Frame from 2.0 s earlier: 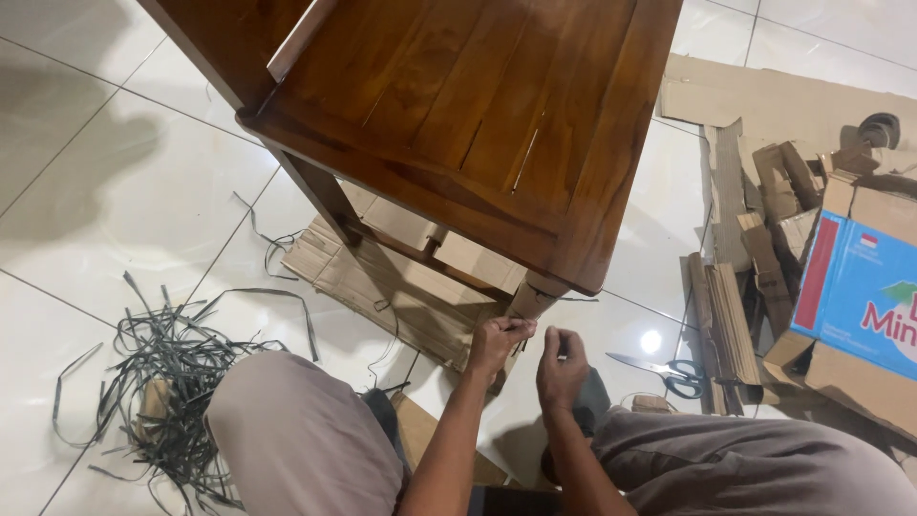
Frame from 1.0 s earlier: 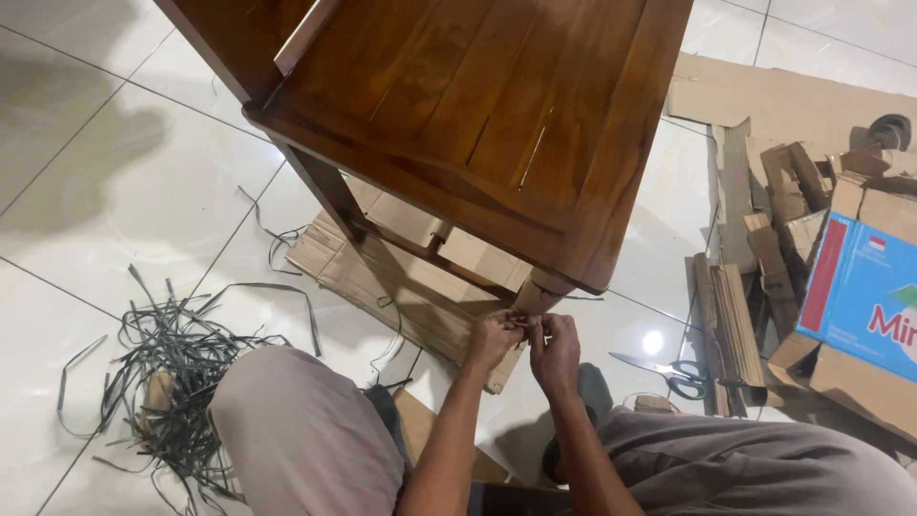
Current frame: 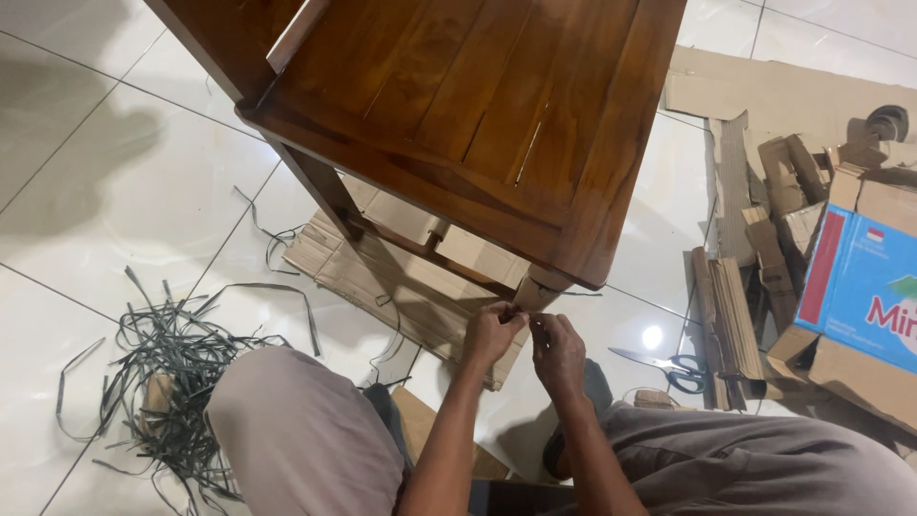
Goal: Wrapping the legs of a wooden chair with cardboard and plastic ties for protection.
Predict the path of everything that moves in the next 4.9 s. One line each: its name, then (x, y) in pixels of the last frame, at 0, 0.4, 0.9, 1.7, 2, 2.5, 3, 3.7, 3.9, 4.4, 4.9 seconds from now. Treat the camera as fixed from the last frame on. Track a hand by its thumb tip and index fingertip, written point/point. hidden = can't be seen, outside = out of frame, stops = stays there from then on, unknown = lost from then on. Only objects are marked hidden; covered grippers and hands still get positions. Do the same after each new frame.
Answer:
right hand: (534, 323)/(533, 322) (534, 319)/(534, 322) (538, 319)/(537, 324) (537, 323)/(536, 319) (537, 322)/(533, 320) (535, 326)/(530, 325) (545, 325)/(544, 319) (543, 332)/(537, 327) (544, 331)/(536, 327) (553, 316)/(546, 312) (547, 312)/(542, 311)

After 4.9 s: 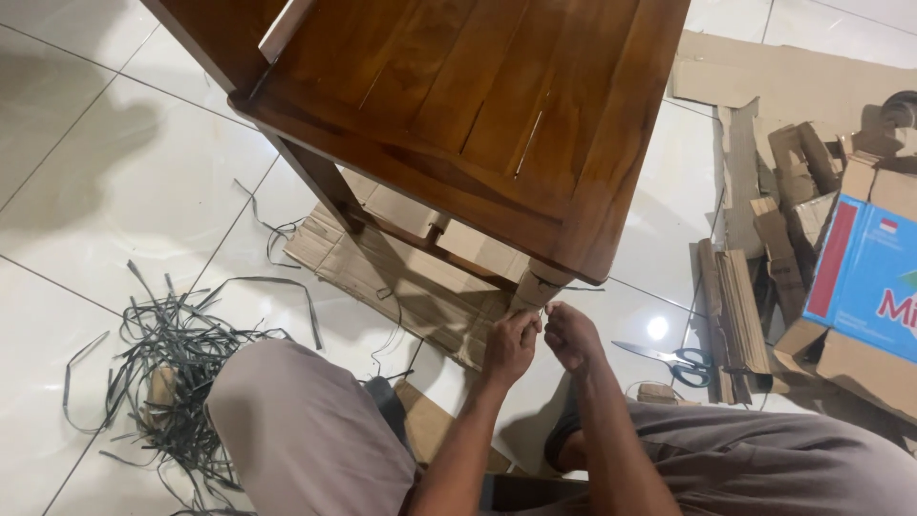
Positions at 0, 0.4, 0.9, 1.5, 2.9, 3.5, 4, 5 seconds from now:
left hand: (530, 322)/(537, 333) (527, 323)/(533, 331) (522, 319)/(529, 326) (527, 325)/(541, 323) (534, 309)/(534, 314) stops

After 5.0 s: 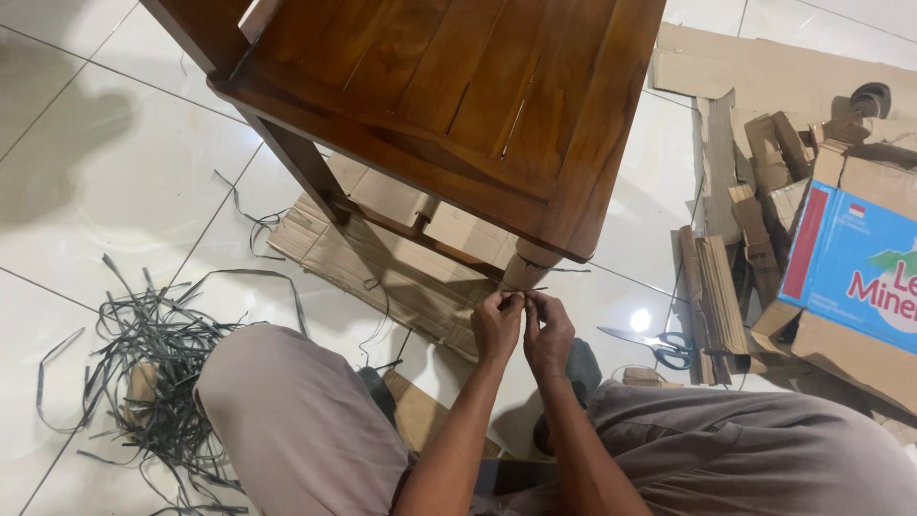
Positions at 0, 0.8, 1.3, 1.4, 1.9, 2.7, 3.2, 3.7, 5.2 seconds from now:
left hand: (519, 297)/(520, 302) (516, 293)/(526, 299) (521, 298)/(519, 294) (521, 297)/(521, 293) (520, 294)/(522, 292) (513, 293)/(512, 298) (514, 294)/(511, 293) (500, 300)/(497, 286) (396, 325)/(389, 317)
right hand: (531, 300)/(529, 294) (535, 291)/(526, 295) (535, 291)/(526, 296) (534, 290)/(525, 296) (531, 290)/(524, 297) (548, 288)/(554, 284) (558, 292)/(566, 290) (537, 307)/(541, 295) (442, 327)/(440, 324)

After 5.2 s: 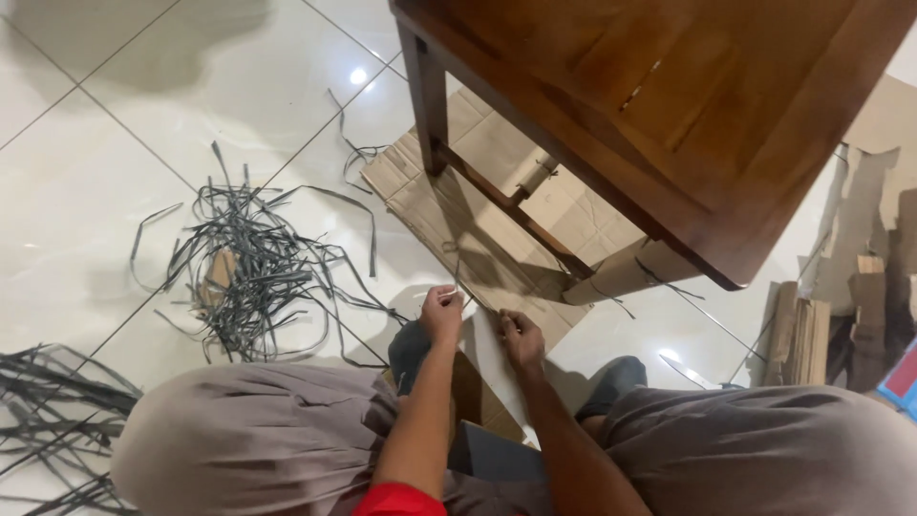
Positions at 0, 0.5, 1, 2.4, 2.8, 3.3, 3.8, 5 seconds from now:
long dark plastic tie: hidden hidden hidden (370, 306) (382, 288) (440, 244) (529, 295) (609, 338)
left hand: (460, 300)/(455, 290) (463, 299)/(460, 290) (407, 302)/(408, 296) (360, 276)/(355, 270) (301, 293)/(296, 297) (382, 266)/(360, 244) (514, 294)/(511, 302) (568, 320)/(562, 324)
right hand: (506, 316)/(502, 313) (469, 288)/(463, 292) (477, 383)/(482, 386) (371, 324)/(373, 307) (447, 283)/(438, 287) (478, 275)/(474, 278) (545, 294)/(541, 312) (643, 365)/(632, 366)

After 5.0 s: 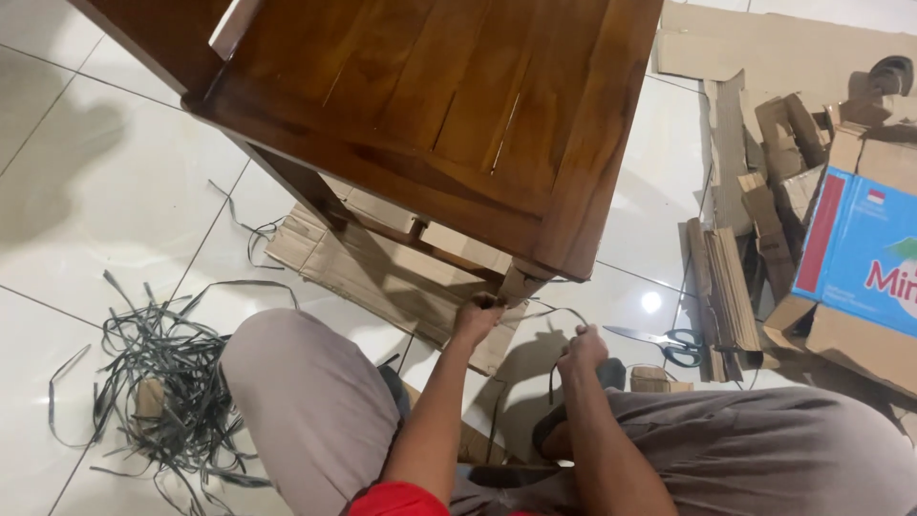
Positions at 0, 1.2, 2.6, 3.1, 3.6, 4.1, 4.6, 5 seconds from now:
long dark plastic tie: (553, 310) (523, 318) (511, 304) (511, 313) (514, 317) stops
left hand: (506, 308)/(504, 313) (492, 305)/(493, 300) (482, 291)/(486, 296) (507, 306)/(502, 309) (512, 316)/(506, 312) (508, 321)/(508, 312) (509, 325)/(508, 319) (515, 323)/(513, 324)
right hand: (595, 322)/(586, 327) (521, 296)/(523, 296) (530, 303)/(524, 304) (512, 323)/(509, 320) (510, 334)/(505, 331) (520, 324)/(515, 323) (530, 341)/(526, 339) (523, 338)/(522, 336)

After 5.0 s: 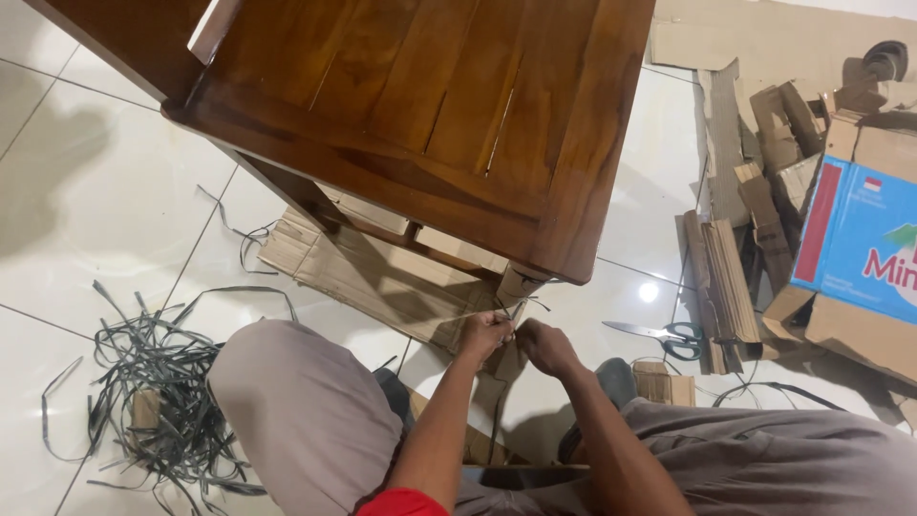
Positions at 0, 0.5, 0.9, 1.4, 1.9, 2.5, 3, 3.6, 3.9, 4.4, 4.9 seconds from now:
long dark plastic tie: (513, 322) (514, 322) (513, 319) (515, 314) (513, 313) (513, 299) (518, 295) (514, 299) (522, 303) (516, 300) (516, 311)
left hand: (513, 324)/(511, 326) (510, 332)/(510, 326) (505, 321)/(503, 324) (506, 309)/(509, 311) (510, 323)/(510, 319) (490, 306)/(491, 314) (500, 298)/(504, 305) (514, 313)/(512, 317) (514, 306)/(509, 310) (505, 306)/(493, 305) (508, 314)/(510, 317)
right hand: (521, 340)/(520, 337) (524, 329)/(517, 320) (519, 327)/(514, 323) (523, 318)/(521, 322) (517, 318)/(518, 322) (539, 298)/(538, 299) (546, 287)/(544, 284) (546, 286)/(543, 280) (523, 276)/(522, 274) (539, 293)/(543, 298) (516, 310)/(520, 313)

